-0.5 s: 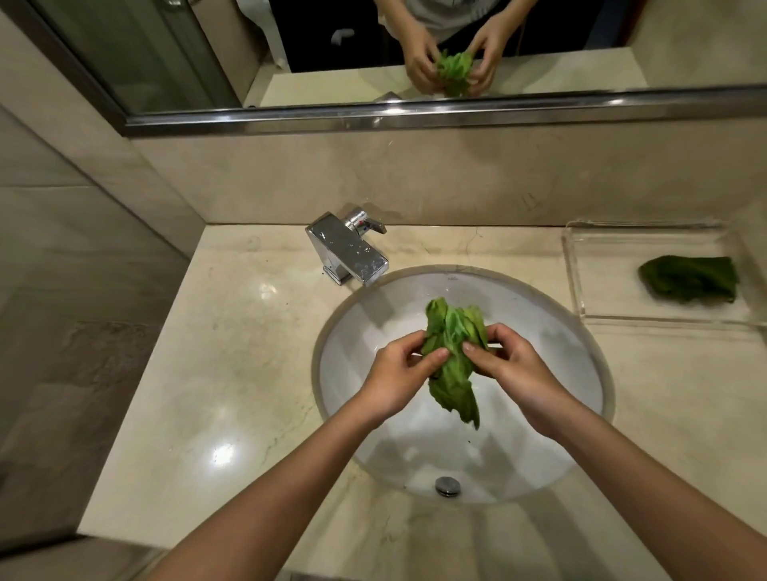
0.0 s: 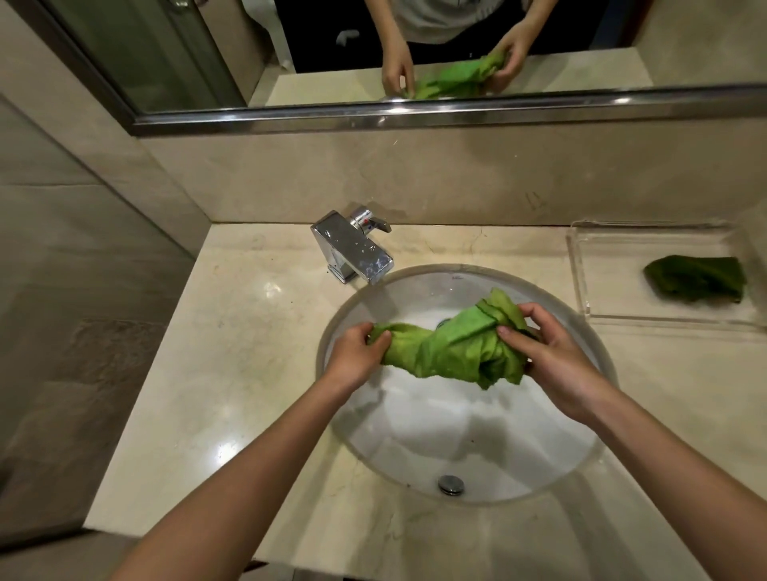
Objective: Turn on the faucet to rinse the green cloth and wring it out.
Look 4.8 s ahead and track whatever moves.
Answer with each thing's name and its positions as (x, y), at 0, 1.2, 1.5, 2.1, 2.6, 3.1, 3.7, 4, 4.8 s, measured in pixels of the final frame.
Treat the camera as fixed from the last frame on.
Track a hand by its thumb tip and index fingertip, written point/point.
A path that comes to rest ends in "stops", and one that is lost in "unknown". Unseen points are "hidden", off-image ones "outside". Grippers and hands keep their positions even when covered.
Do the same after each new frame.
light green cloth: (458, 346) (426, 330) (410, 320) (393, 343) (423, 358) (448, 335) (479, 339) (472, 355) (487, 349)
left hand: (388, 330)/(388, 340) (397, 249)/(414, 264) (397, 263)/(416, 260) (382, 267)/(399, 253) (351, 339)/(342, 298) (357, 313)/(368, 308) (439, 307)/(443, 309) (441, 316)/(448, 320) (470, 347)/(466, 315)
right hand: (497, 328)/(500, 321) (452, 334)/(456, 324) (448, 336)/(453, 349) (410, 344)/(388, 378) (493, 359)/(487, 336) (524, 340)/(530, 337) (513, 327)/(500, 333) (500, 335)/(481, 343) (512, 322)/(504, 302)

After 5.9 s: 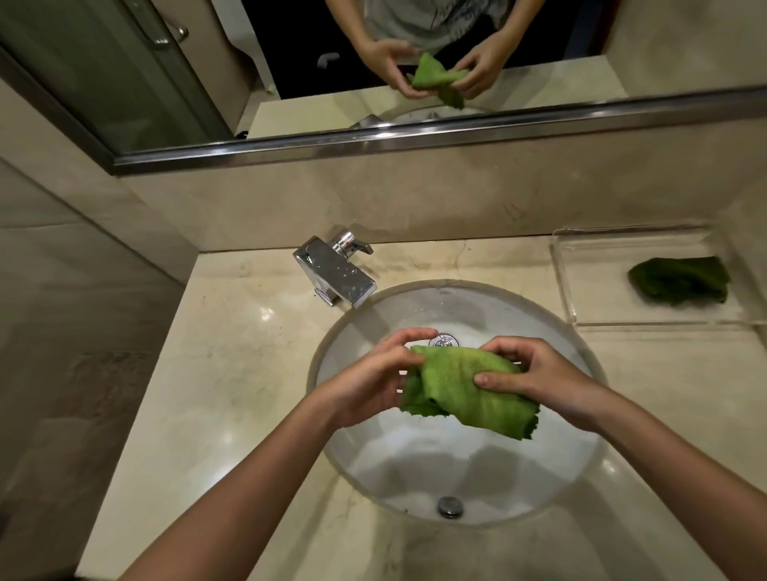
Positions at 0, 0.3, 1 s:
light green cloth: (469, 388) (481, 371) (617, 266)
left hand: (434, 368)/(447, 338) (446, 359)/(440, 323) (565, 249)/(566, 227)
right hand: (474, 381)/(471, 365) (498, 376)/(490, 350) (627, 257)/(635, 248)

